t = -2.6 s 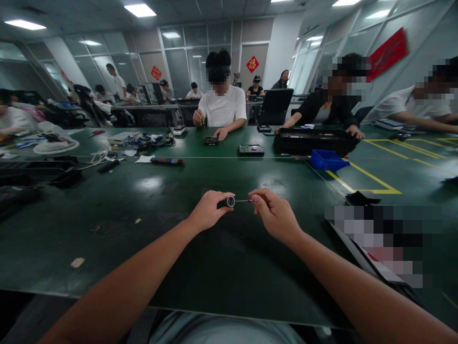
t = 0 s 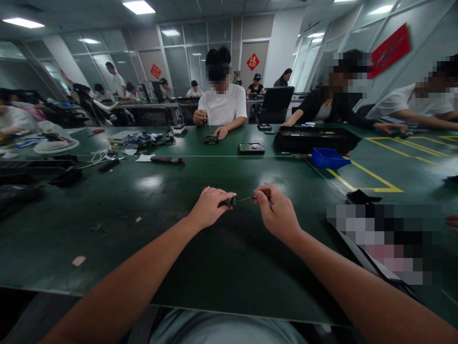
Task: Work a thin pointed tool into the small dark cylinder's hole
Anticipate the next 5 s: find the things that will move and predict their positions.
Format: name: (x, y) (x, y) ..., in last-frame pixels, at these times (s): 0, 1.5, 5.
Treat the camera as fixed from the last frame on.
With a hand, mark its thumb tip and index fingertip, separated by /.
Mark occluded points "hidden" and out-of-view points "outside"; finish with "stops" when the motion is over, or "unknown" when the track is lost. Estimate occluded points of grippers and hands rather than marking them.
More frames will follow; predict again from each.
small dark cylinder with silver rim: (228, 202) hidden (44, 194)
left hand: (231, 207)/(236, 195) (239, 216)/(240, 213) (30, 191)/(35, 183)

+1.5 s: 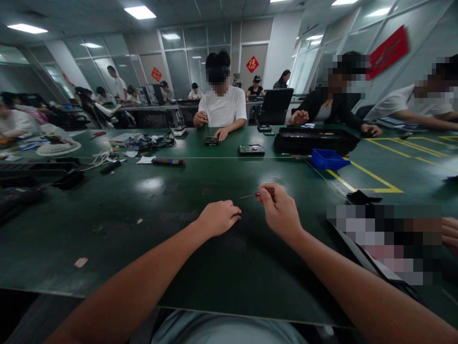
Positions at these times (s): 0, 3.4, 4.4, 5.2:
small dark cylinder with silver rim: hidden (48, 196) (227, 196) (226, 199)
left hand: (240, 217)/(240, 214) (34, 193)/(40, 186) (231, 196)/(238, 190) (228, 204)/(233, 194)

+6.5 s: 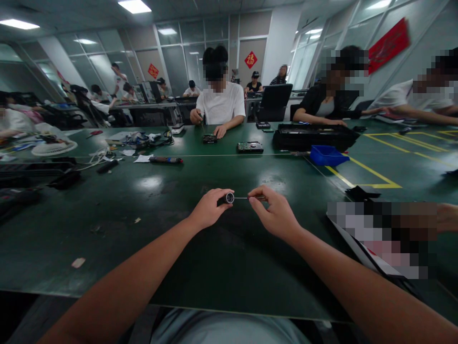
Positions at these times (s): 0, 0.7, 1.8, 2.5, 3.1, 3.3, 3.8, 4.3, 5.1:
right hand: (251, 198)/(248, 198) (250, 198)/(246, 191) (255, 188)/(253, 190) (263, 181)/(260, 187) (261, 185)/(257, 187) (258, 187)/(254, 190) (256, 189)/(253, 192) (255, 189)/(251, 192) (259, 188)/(256, 190)

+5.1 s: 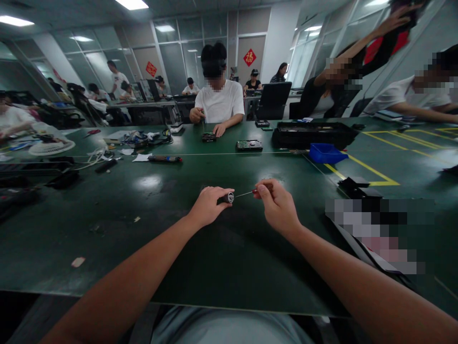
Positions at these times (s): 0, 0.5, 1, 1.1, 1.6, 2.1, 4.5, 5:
small dark cylinder with silver rim: (227, 198) (227, 200) (226, 199) (226, 198) (217, 186) hidden hidden hidden
left hand: (231, 203)/(235, 192) (231, 205)/(235, 193) (230, 205)/(233, 193) (229, 204)/(233, 191) (223, 187)/(223, 182) (234, 206)/(239, 204) unknown

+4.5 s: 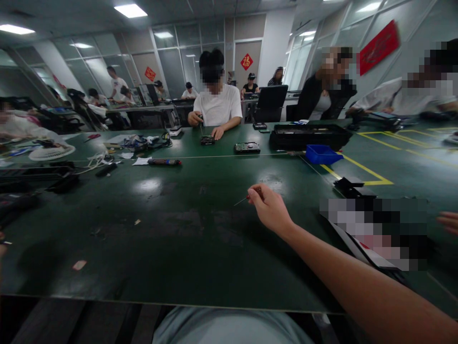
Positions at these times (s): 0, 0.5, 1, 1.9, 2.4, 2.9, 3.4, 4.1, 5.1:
small dark cylinder with silver rim: hidden hidden (53, 197) (217, 197) (224, 204) stops

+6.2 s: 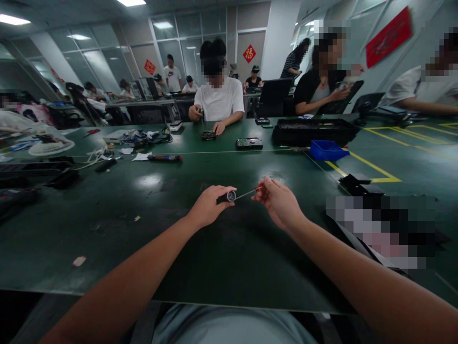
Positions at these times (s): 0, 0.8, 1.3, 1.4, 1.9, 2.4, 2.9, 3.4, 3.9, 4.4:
right hand: (262, 176)/(259, 185) (257, 182)/(253, 186) (252, 189)/(252, 190) (253, 191)/(250, 190) (257, 187)/(250, 181) (258, 182)/(254, 185) (263, 176)/(260, 184) (261, 179)/(257, 183) (255, 183)/(260, 196) (253, 191)/(250, 192)

